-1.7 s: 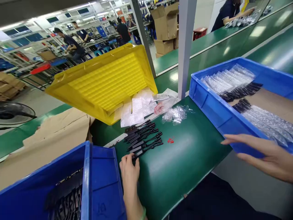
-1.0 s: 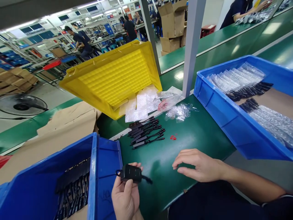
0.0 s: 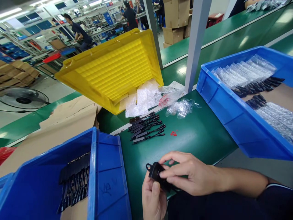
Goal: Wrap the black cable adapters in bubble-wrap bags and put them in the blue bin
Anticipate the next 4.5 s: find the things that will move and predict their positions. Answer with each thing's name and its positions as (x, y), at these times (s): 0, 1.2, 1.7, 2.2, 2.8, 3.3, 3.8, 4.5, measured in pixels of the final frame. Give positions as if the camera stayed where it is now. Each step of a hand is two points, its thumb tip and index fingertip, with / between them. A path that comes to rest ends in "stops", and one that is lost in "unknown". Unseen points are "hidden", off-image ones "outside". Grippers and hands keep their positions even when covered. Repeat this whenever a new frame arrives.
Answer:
black cable adapter: (159, 174) (160, 177) (148, 172) (154, 140) hidden hidden (177, 114) (179, 136)
bubble-wrap bag: hidden hidden hidden hidden (172, 90) (172, 88) (129, 108) (122, 130)
left hand: (155, 181)/(158, 164) (155, 184)/(154, 168) (140, 174)/(145, 163) (147, 142)/(151, 137) (168, 91)/(169, 86) (171, 83)/(172, 82) (125, 110)/(132, 103) (123, 138)/(127, 136)
right hand: (169, 180)/(159, 180) (167, 175)/(160, 173) (181, 111)/(179, 113) (169, 139)/(164, 141) unknown

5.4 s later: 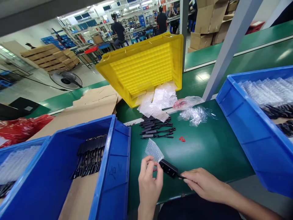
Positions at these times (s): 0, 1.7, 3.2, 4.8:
black cable adapter: (169, 169) (236, 131) stops
black cable adapter: (148, 136) hidden (160, 174) (163, 159)
bubble-wrap bag: (154, 151) (234, 127) stops
right hand: (186, 180)/(188, 189) (202, 144)/(197, 142) (173, 179)/(166, 184) (193, 132)/(188, 131)

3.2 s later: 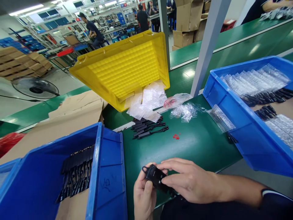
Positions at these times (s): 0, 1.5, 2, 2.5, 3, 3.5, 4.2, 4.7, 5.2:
black cable adapter: (157, 177) (160, 159) (184, 130) (176, 137) (148, 166) (143, 172) (140, 165) (135, 167) (164, 152)
bubble-wrap bag: (152, 116) (152, 116) (153, 115) (151, 144) (152, 150) (152, 150) (152, 150) (152, 150) (149, 149)
left hand: (150, 179)/(153, 164) (152, 156)/(153, 149) (158, 118)/(158, 117) (158, 155)/(157, 151) (147, 165)/(146, 162) (144, 170)/(144, 166) (138, 163)/(138, 161) (134, 166)/(135, 163) (159, 157)/(161, 154)
right hand: (170, 180)/(164, 186) (185, 129)/(180, 128) (192, 142)/(185, 148) (183, 155)/(180, 159) (181, 181)/(180, 182) (175, 185)/(171, 183) (172, 184)/(175, 183) (176, 183)/(178, 182) (177, 158)/(175, 164)

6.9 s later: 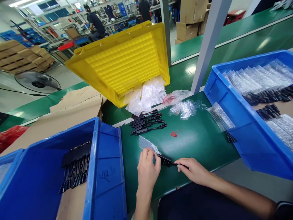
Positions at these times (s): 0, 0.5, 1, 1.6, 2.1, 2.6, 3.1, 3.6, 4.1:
black cable adapter: (165, 161) (167, 153) (167, 151) (166, 151) (164, 153) (168, 157) (170, 167) (179, 163) (218, 117)
bubble-wrap bag: (149, 146) (153, 138) (152, 138) (148, 138) (157, 146) (165, 156) (169, 166) (176, 162) (216, 114)
left hand: (154, 154)/(156, 158) (159, 151)/(160, 153) (161, 148)/(162, 150) (159, 150)/(160, 153) (167, 158)/(169, 162) (158, 160)/(159, 153) (155, 165)/(156, 159) (153, 157)/(154, 158) (143, 151)/(143, 151)
right hand: (179, 165)/(174, 169) (176, 162)/(176, 168) (175, 160)/(176, 166) (175, 159)/(173, 164) (172, 158)/(170, 148) (183, 157)/(171, 151) (179, 165)/(180, 169) (188, 155)/(189, 159) (217, 121)/(217, 113)

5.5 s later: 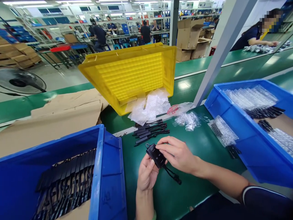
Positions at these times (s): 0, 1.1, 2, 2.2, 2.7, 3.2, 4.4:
black cable adapter: (157, 156) (159, 158) (165, 143) (175, 131) (183, 128) (180, 149) (177, 168)
bubble-wrap bag: (139, 117) (139, 117) (139, 117) (139, 117) (138, 123) (147, 165) (168, 161)
left hand: (154, 158)/(156, 149) (156, 160)/(158, 148) (160, 146)/(160, 139) (155, 127)/(153, 123) (134, 121)/(133, 122) (159, 166)/(156, 167) (177, 175)/(179, 178)
right hand: (163, 149)/(155, 150) (164, 149)/(162, 153) (178, 150)/(175, 157) (184, 144)/(177, 151) (188, 144)/(180, 149) (192, 164)/(182, 167) (187, 172)/(177, 164)

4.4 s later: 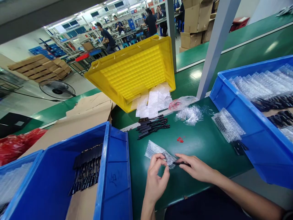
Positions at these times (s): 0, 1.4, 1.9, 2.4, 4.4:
black cable adapter: (169, 161) (225, 122) (231, 126) stops
black cable adapter: (144, 134) (145, 138) (139, 142) (161, 173) (155, 157)
bubble-wrap bag: (159, 154) (223, 118) (230, 123) stops
left hand: (168, 167)/(169, 169) (147, 140)/(143, 140) (140, 145)/(135, 140) (154, 174)/(157, 160) (149, 155)/(152, 148)
right hand: (180, 165)/(172, 157) (220, 128)/(218, 120) (206, 130)/(202, 125) (170, 167)/(162, 167) (183, 135)/(178, 133)

